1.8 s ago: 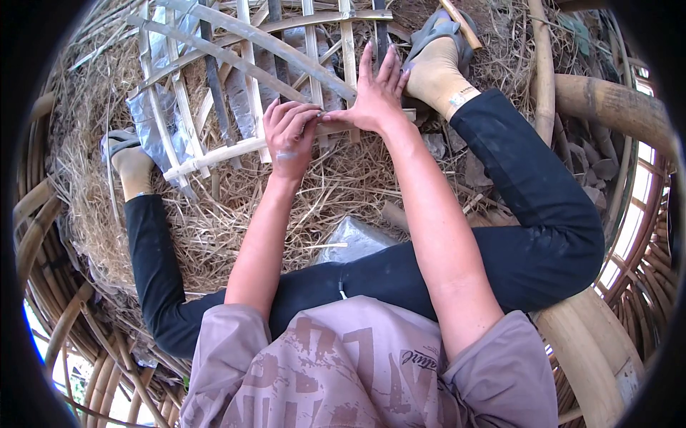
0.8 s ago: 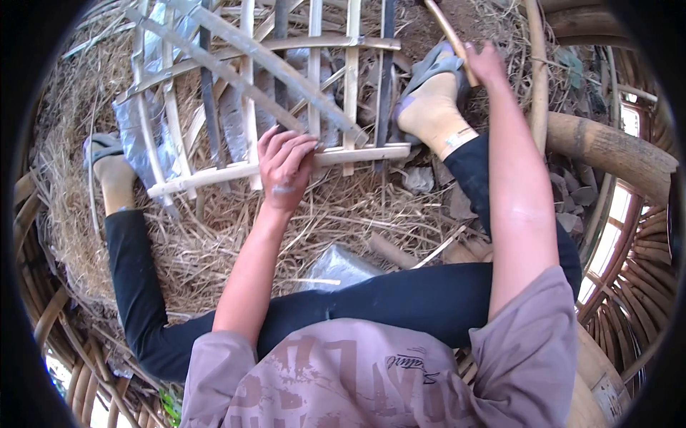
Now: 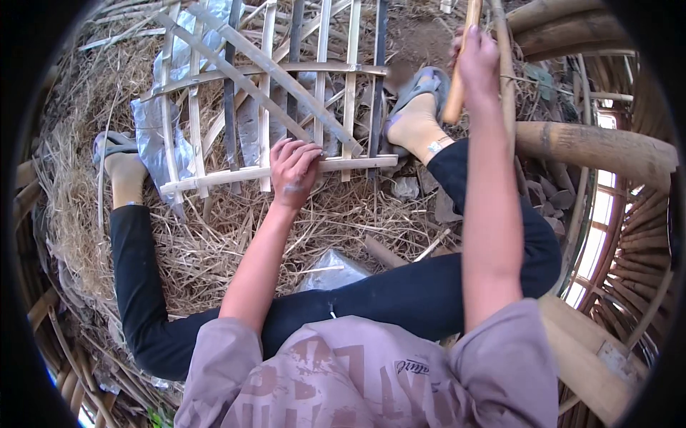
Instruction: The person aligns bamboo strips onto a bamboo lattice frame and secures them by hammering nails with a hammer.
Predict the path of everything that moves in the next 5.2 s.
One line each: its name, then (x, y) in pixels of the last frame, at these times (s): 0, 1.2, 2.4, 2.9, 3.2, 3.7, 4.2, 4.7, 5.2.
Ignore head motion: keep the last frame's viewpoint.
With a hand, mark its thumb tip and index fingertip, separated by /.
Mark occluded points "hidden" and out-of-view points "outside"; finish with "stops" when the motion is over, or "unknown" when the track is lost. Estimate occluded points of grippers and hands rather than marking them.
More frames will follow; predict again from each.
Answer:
wooden-handled ball-peen hammer: (469, 37) (352, 182) (352, 189) (354, 195) (346, 184) (365, 165) (372, 144) (381, 99) (381, 103)
bamboo lattice frame: (277, 86) (259, 106) (259, 106) (259, 106) (259, 106) (259, 106) (267, 102) (270, 89) (274, 89)
right hand: (466, 27)/(453, 33) (349, 204)/(358, 203) (344, 206)/(352, 205) (341, 208)/(350, 207) (342, 209)/(351, 208) (351, 184)/(357, 190) (361, 166)/(363, 172) (359, 122)/(381, 126) (354, 128)/(378, 132)

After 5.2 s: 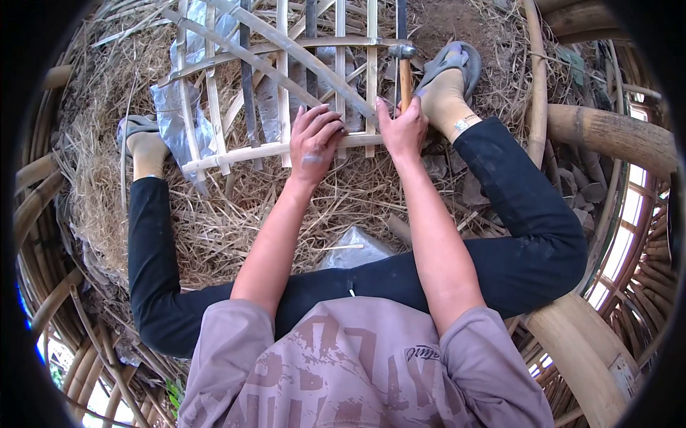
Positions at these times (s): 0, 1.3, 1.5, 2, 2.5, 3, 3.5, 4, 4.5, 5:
wooden-handled ball-peen hammer: (405, 77) (347, 114) (350, 114) (348, 113) (331, 117) (330, 115) (342, 119) (410, 64) (408, 60) (396, 40)
bamboo lattice frame: (289, 64) (283, 65) (284, 59) (277, 63) (273, 66) (271, 68) (277, 66) (275, 68) (268, 68) (260, 62)
left hand: (342, 131)/(341, 125) (268, 89)/(249, 75) (194, 77)/(166, 88) (182, 92)/(191, 112) (177, 99)/(185, 120) (176, 96)/(184, 119) (178, 95)/(182, 119) (177, 97)/(183, 121) stops
right hand: (376, 102)/(402, 107) (340, 141)/(354, 132) (341, 142)/(354, 133) (339, 139)/(353, 130) (337, 135)/(349, 130) (335, 133)/(347, 129) (346, 131)/(355, 129) (395, 57)/(392, 62) (392, 50)/(386, 51) (378, 32)/(372, 35)

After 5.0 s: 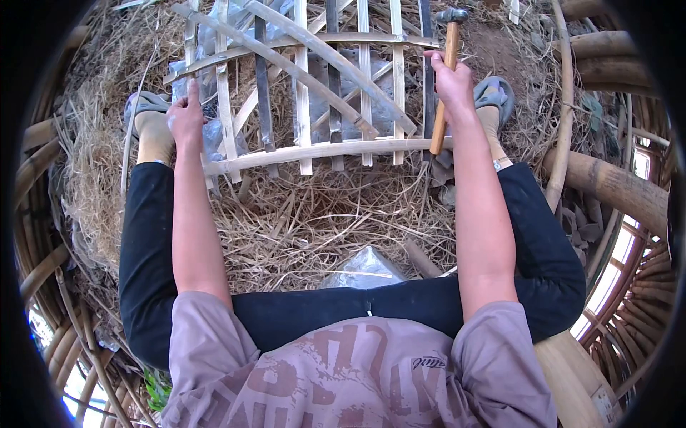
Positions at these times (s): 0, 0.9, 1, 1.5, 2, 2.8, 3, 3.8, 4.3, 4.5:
wooden-handled ball-peen hammer: (448, 68) (389, 155) (386, 153) (382, 154) (383, 154) (380, 153) (380, 152) (378, 153) (390, 151) (410, 127)
left hand: (196, 81)/(199, 107) (194, 80)/(197, 106) (186, 81)/(198, 103) (183, 84)/(181, 94) (354, 91)/(297, 49) (359, 109)/(305, 57) stops
right hand: (432, 56)/(424, 57) (375, 150)/(369, 159) (372, 149)/(368, 158) (368, 152)/(373, 133) (370, 150)/(376, 131) (370, 149)/(368, 145) (370, 151)/(374, 134) (370, 149)/(365, 153) (376, 150)/(383, 133) (400, 143)/(402, 124)

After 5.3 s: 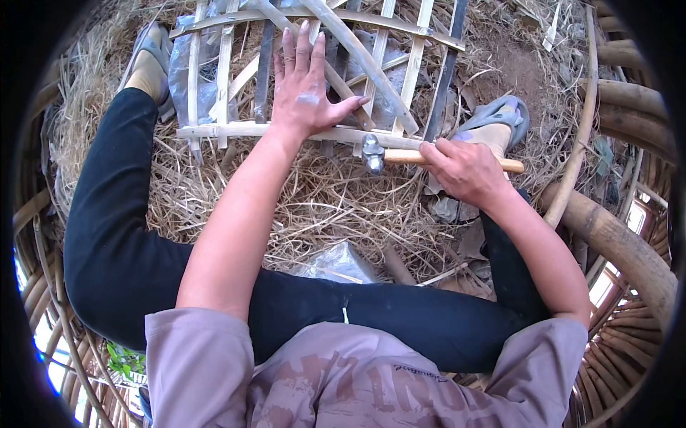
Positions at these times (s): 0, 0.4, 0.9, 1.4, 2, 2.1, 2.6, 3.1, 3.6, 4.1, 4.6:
wooden-handled ball-peen hammer: (423, 157) (420, 166) (419, 158) (419, 156) (434, 138) (432, 137) (424, 138) (426, 149) (414, 139) (419, 144) (419, 149)
right hand: (429, 163)/(428, 151) (430, 167)/(425, 155) (429, 158)/(425, 146) (426, 159)/(427, 151) (432, 144)/(444, 134) (430, 141)/(442, 132) (423, 143)/(436, 133) (424, 153)/(435, 142) (419, 149)/(431, 140) (425, 152)/(435, 147) (426, 158)/(434, 149)

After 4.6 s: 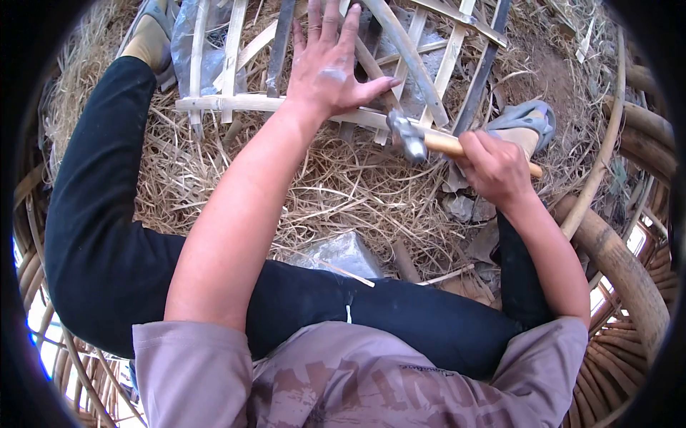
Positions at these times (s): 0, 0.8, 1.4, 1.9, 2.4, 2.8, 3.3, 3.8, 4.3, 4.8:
wooden-handled ball-peen hammer: (450, 146) (450, 138) (473, 150) (499, 115) (644, 169) (434, 179) (410, 170) (427, 188) (421, 185) (400, 163)
right hand: (456, 156)/(468, 148) (453, 150)/(465, 139) (471, 153)/(483, 146) (485, 123)/(499, 117) (628, 203)/(601, 180) (410, 192)/(413, 195) (395, 178)/(398, 181) (408, 189)/(412, 191) (403, 191)/(413, 180) (390, 183)/(400, 175)

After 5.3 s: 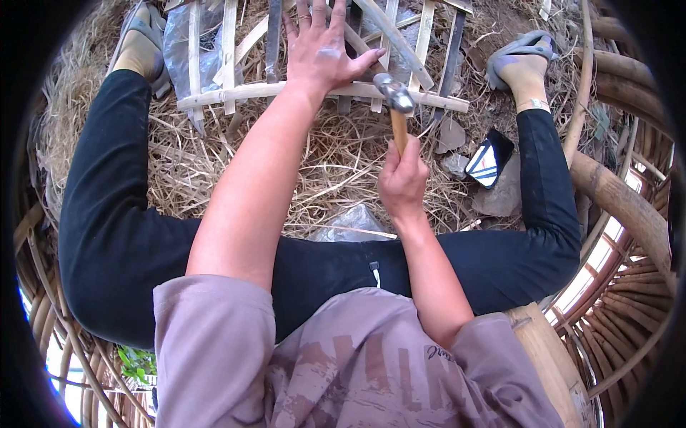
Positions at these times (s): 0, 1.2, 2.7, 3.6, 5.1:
wooden-handled ball-peen hammer: (400, 129) (428, 127) (415, 100) (435, 127) (425, 114)
right hand: (391, 141)/(399, 137) (408, 136)/(414, 133) (418, 124)/(428, 118) (417, 134)/(427, 130) (413, 127)/(424, 124)

